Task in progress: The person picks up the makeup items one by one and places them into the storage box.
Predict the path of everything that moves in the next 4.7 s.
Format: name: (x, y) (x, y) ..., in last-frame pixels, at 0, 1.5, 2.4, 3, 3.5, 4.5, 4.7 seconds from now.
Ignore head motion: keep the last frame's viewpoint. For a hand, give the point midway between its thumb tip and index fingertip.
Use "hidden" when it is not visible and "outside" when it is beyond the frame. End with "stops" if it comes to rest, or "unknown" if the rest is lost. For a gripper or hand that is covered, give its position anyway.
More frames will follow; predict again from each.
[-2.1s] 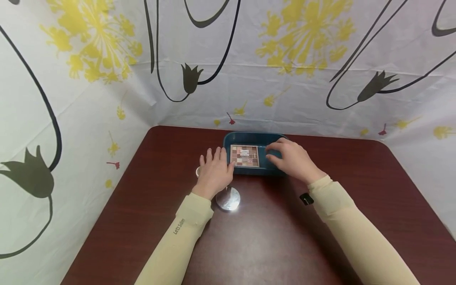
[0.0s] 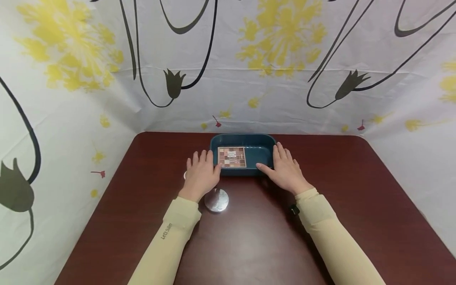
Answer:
small round white cosmetic jar: (189, 176) hidden hidden hidden (196, 178) (218, 153) (228, 153)
left hand: (219, 158) (209, 167) (208, 173) (206, 178) (202, 177) (226, 153) (236, 154)

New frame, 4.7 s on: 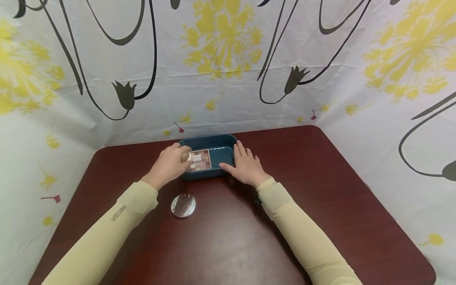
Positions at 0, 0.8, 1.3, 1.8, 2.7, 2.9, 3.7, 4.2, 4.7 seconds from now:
small round white cosmetic jar: (187, 157) (211, 150) stops
left hand: (195, 156) (219, 152) (224, 150) (225, 152) (224, 150) (222, 148) (212, 147) (205, 155) (195, 159)

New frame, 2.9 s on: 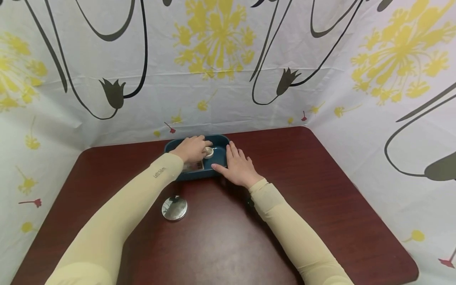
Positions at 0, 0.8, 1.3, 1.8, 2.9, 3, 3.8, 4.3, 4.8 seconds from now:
round silver compact mirror: (175, 208) (175, 208) (175, 208) (175, 208) (175, 208) (175, 208) (175, 207) (179, 195) (182, 184)
left hand: (214, 149) (205, 148) (197, 155) (187, 160) (190, 204) (190, 208) (187, 209) (191, 196) (194, 186)

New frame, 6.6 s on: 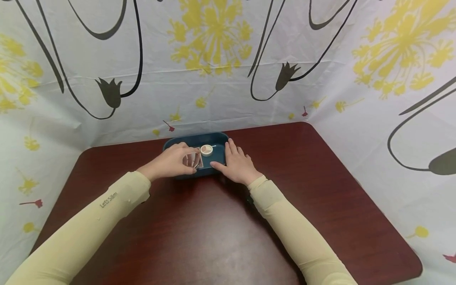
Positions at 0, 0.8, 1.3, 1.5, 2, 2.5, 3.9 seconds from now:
round silver compact mirror: (190, 159) (196, 155) (199, 154) (201, 155) (207, 154) (212, 155) (217, 156)
left hand: (202, 162) (207, 158) (209, 159) (210, 158) (215, 156) (220, 157) (226, 157)

